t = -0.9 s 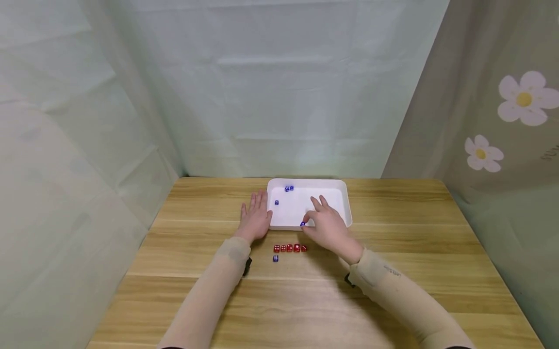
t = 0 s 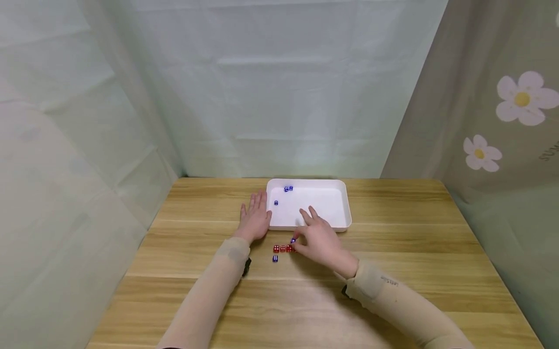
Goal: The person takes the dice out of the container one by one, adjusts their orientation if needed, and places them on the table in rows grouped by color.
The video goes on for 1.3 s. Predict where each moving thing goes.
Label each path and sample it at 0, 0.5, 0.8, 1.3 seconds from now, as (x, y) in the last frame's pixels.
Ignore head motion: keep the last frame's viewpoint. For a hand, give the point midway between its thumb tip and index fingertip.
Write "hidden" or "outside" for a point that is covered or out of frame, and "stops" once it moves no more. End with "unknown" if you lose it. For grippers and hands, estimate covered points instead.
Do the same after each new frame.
small blue die: (293, 241) (286, 254) (284, 256) (283, 258)
right hand: (285, 243) (278, 255) (276, 257) (274, 259)

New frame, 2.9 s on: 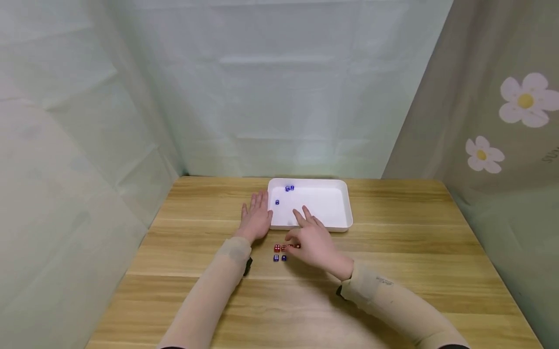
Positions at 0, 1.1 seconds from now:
right hand: (276, 246) (281, 194)

